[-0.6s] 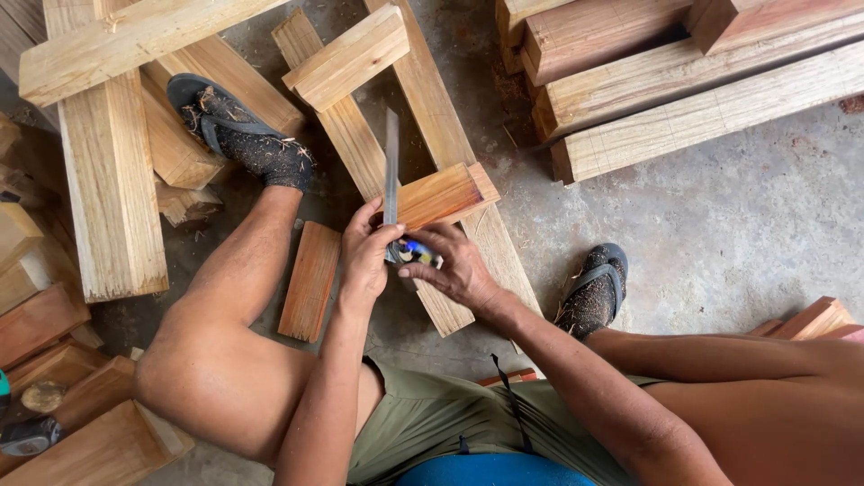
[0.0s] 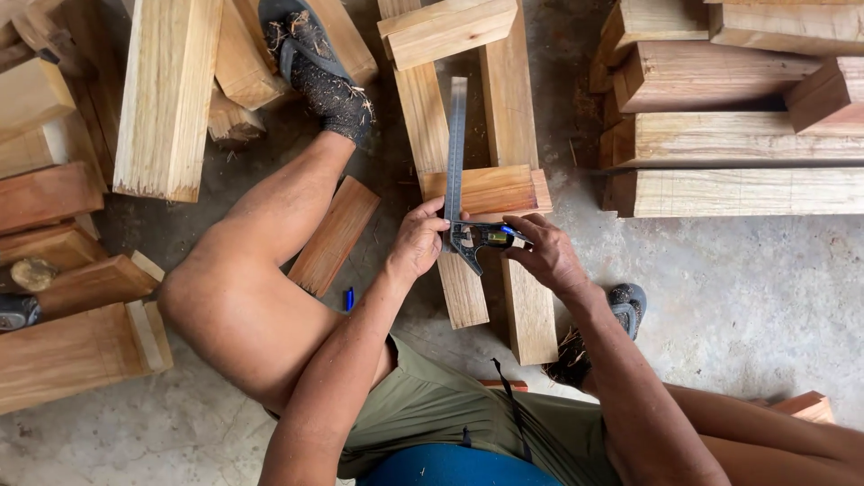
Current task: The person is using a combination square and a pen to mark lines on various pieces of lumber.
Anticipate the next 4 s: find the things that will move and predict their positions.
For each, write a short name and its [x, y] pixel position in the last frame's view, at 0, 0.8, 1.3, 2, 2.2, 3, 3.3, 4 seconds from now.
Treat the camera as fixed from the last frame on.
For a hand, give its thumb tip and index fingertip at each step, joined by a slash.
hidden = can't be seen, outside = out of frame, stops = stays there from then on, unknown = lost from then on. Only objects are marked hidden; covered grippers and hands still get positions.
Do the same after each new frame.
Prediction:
metal combination square: [455, 189] [448, 167] [444, 164] [448, 162] stops
left hand: [446, 223]/[459, 197] [499, 257]/[504, 187] [497, 221]/[502, 183] [494, 233]/[506, 186] stops

